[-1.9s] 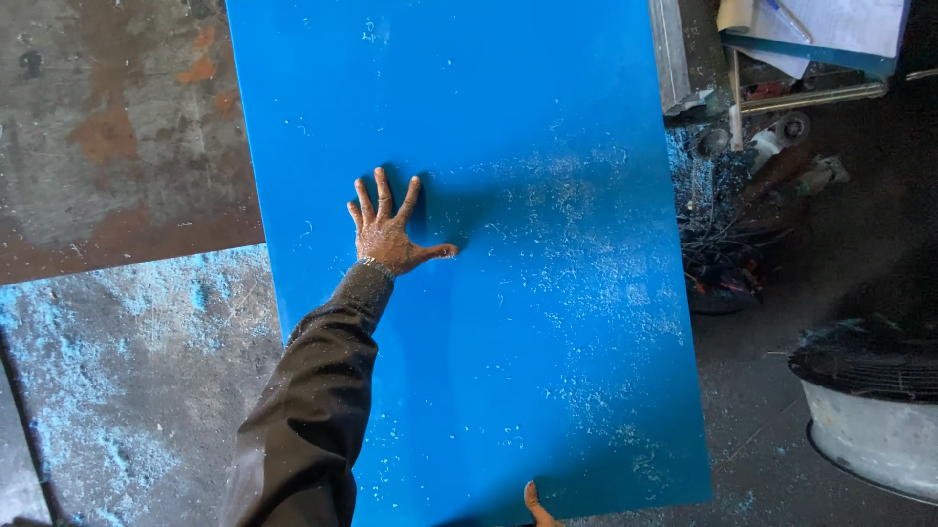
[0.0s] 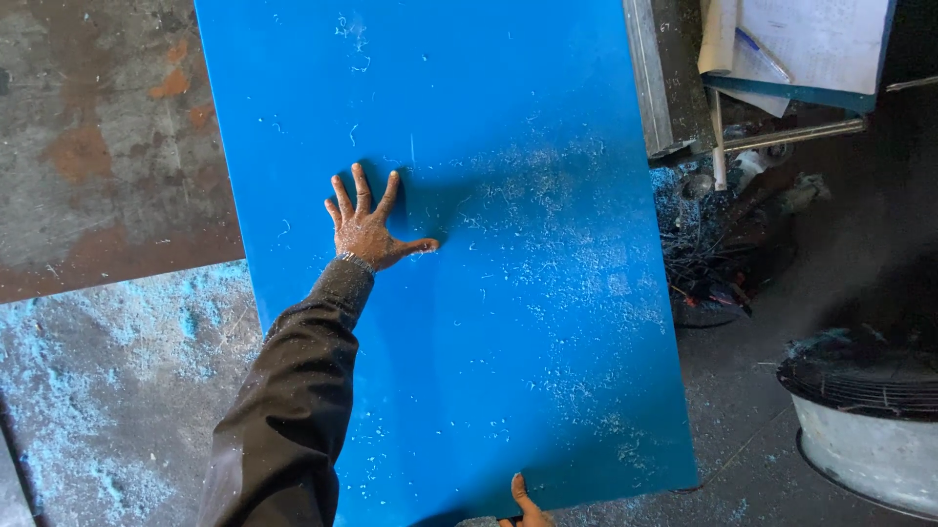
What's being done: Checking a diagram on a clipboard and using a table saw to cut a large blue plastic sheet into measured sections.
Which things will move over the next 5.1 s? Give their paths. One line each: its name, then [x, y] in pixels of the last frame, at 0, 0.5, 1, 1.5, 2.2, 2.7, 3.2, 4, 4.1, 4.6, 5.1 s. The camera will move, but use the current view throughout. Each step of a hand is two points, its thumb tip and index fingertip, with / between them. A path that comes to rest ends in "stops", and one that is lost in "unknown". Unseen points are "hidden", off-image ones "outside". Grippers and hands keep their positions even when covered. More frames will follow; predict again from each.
large blue plastic sheet: [447, 252] [451, 252] [456, 241] [453, 229] [453, 232] [453, 216] [456, 183] [452, 152] [452, 146] [447, 104] [449, 77]
rusty metal sliding saw table: [110, 143] [119, 141] [95, 149] [56, 153] [118, 153] [131, 140] [125, 103] [105, 90] [97, 86] [86, 52] [116, 17]
left hand: [435, 253]/[396, 174] [435, 242]/[396, 165] [415, 428]/[400, 358] [390, 472]/[402, 410] [383, 442]/[403, 375] [379, 425]/[398, 354] [379, 394]/[397, 318] [368, 350]/[384, 267] [368, 341]/[382, 260] [363, 288]/[377, 206] [364, 266]/[378, 178]

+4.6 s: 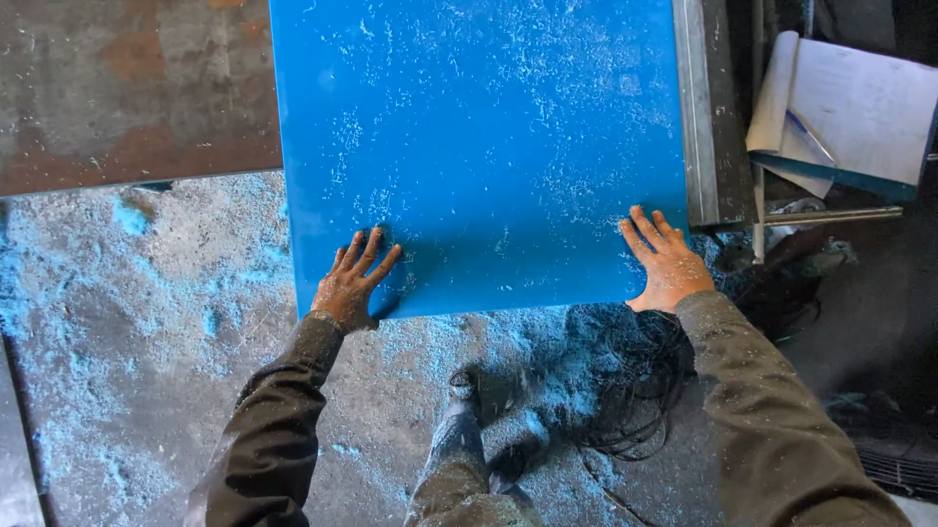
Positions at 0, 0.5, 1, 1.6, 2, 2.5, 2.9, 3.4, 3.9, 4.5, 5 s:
large blue plastic sheet: [481, 157] [484, 130] [479, 124] [486, 109] [485, 105] [480, 96] [481, 92] [479, 90] [483, 82] [492, 90] [497, 106]
rusty metal sliding saw table: [138, 91] [164, 71] [213, 75] [166, 94] [149, 114] [161, 123] [169, 127] [183, 120] [193, 108] [196, 115] [204, 129]
left hand: [378, 327]/[401, 249] [382, 304]/[405, 222] [382, 287]/[405, 201] [381, 264]/[405, 183] [378, 256]/[401, 172] [378, 247]/[396, 159] [378, 238]/[396, 149] [376, 226]/[398, 145] [378, 212]/[399, 124] [380, 201]/[402, 108] [381, 205]/[404, 112]
right hand: [628, 312]/[623, 225] [631, 280]/[624, 189] [633, 257]/[625, 169] [631, 242]/[621, 154] [630, 234]/[621, 143] [630, 218]/[622, 126] [632, 206]/[624, 113] [636, 200]/[625, 108] [638, 178]/[625, 85] [639, 163]/[627, 73] [641, 164]/[627, 76]

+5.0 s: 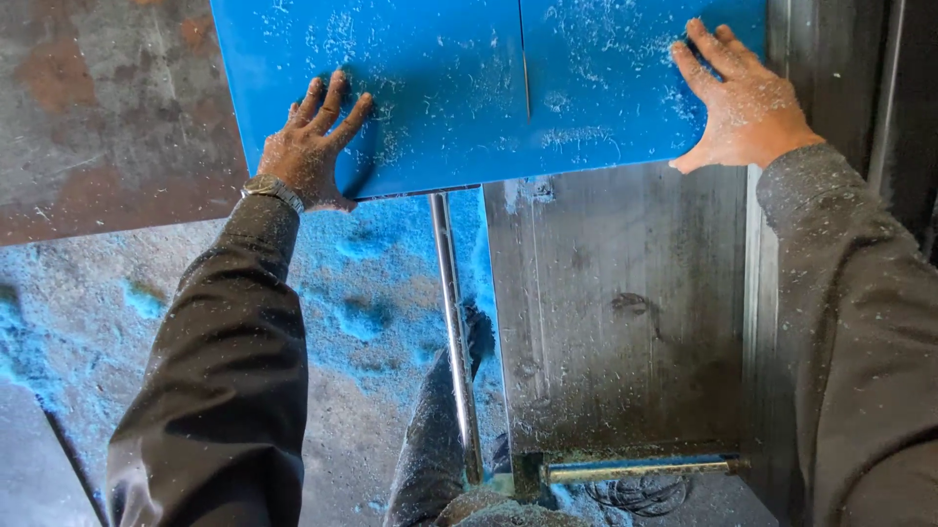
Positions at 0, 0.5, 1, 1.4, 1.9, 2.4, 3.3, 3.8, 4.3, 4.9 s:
large blue plastic sheet: [495, 91] [378, 104] [359, 101] [326, 61] [336, 22] [297, 15] [333, 53] [338, 155] [370, 203] [373, 224]
narrow blue plastic strip: hidden [647, 82] [645, 57] outside outside hidden hidden hidden hidden hidden
rusty metal sliding saw table: [114, 117] [112, 128] [58, 116] [58, 116] [58, 116] [58, 116] [58, 116] [58, 116] [78, 148] [75, 172]
left hand: [352, 218]/[370, 101] [352, 217]/[369, 98] [308, 192]/[332, 113] [314, 210]/[307, 87] [322, 172]/[325, 82] [290, 157]/[291, 89] [247, 188]/[183, 161] [262, 345]/[227, 333] [197, 258]/[220, 242] [199, 294]/[218, 274]
right hand: [680, 166]/[678, 47] [685, 152]/[680, 36] [695, 114]/outside [715, 66]/outside [478, 262]/[481, 234] [375, 347]/[388, 333] [381, 248]/[439, 235] [407, 381]/[458, 357] [495, 406]/[497, 392] [461, 441]/[461, 423]

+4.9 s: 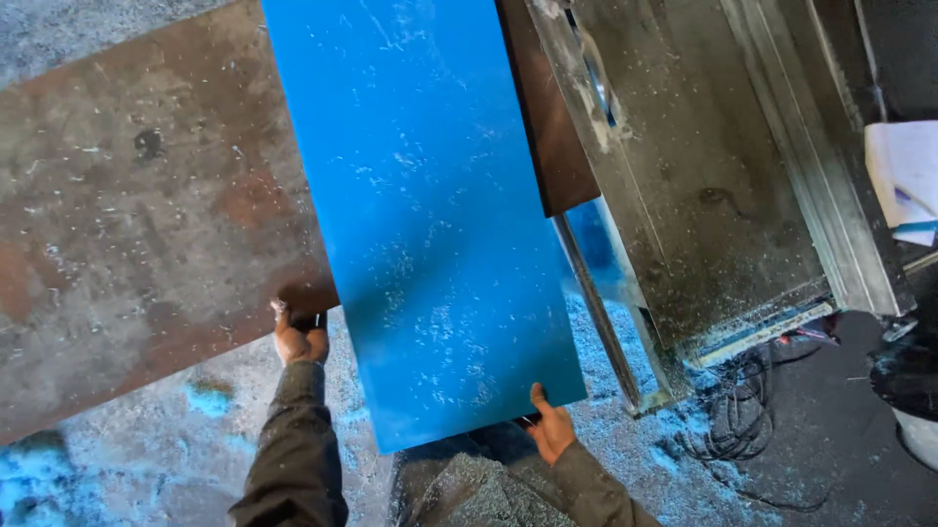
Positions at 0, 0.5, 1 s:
large blue plastic sheet: [422, 217] [493, 236] [525, 258]
rusty metal sliding saw table: [173, 205] [198, 213] [202, 236]
left hand: [278, 304]/[289, 288] [340, 333]/[350, 318] [498, 403]/[477, 392]
right hand: [538, 388]/[530, 381] [607, 396]/[599, 387] [667, 411]/[652, 401]

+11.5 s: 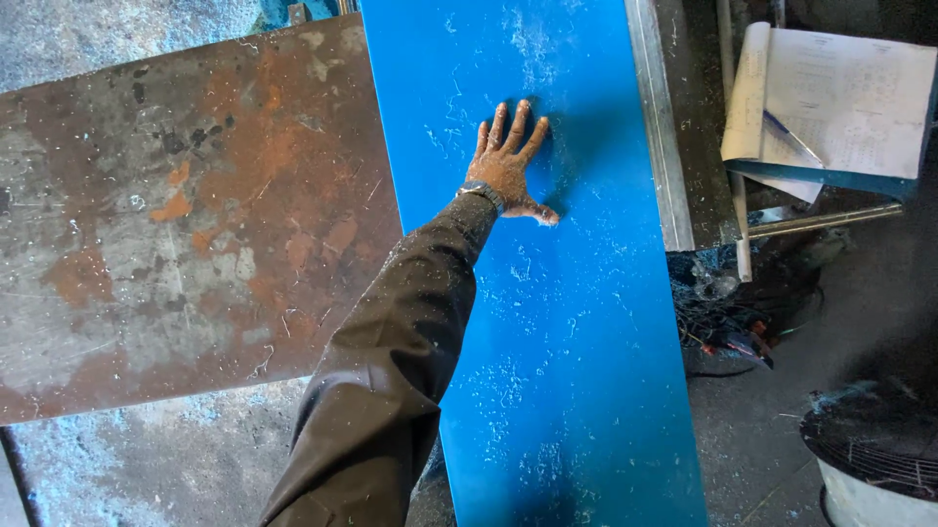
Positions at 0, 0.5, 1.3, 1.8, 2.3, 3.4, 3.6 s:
large blue plastic sheet: [535, 256] [535, 254] [511, 223] [512, 203] [517, 182] [523, 134] [520, 122]
rusty metal sliding saw table: [220, 220] [208, 213] [183, 223] [184, 231] [179, 236] [188, 215] [186, 211]
left hand: [552, 229]/[545, 116] [550, 382]/[556, 304] [525, 460]/[547, 414] [511, 426]/[547, 374] [500, 402]/[546, 339] [491, 330]/[539, 236] [492, 311]/[536, 219]

